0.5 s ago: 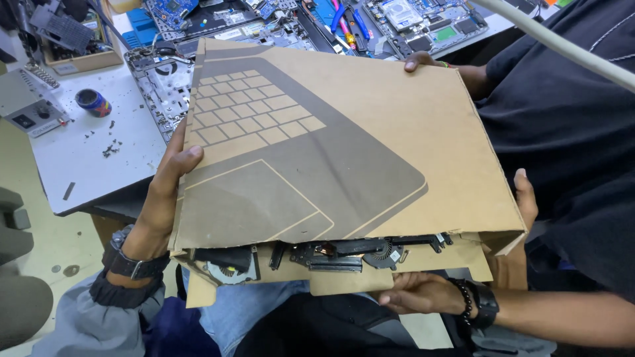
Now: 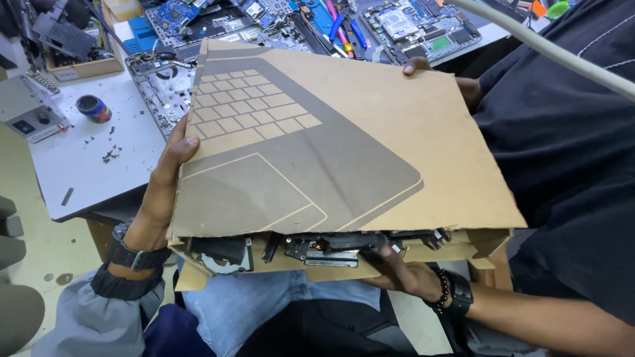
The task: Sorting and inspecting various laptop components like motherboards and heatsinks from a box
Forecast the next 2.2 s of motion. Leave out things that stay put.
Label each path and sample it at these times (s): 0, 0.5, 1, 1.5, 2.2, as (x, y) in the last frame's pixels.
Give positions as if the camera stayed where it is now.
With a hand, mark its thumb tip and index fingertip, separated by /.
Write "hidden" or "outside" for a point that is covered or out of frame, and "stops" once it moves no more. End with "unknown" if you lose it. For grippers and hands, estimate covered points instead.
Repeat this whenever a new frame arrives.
cardboard laptop box with parts inside: (332, 161) (348, 148) (402, 101) (411, 71) hidden
left hand: (192, 138)/(211, 104) (186, 120)/(207, 96) (146, 204)/(147, 176) (45, 161)/(65, 173) (41, 186)/(55, 211)
right hand: (374, 272)/(374, 253) (417, 210)/(365, 239) (451, 146)/(388, 194) (466, 116)/(391, 127) (321, 229)/(311, 216)

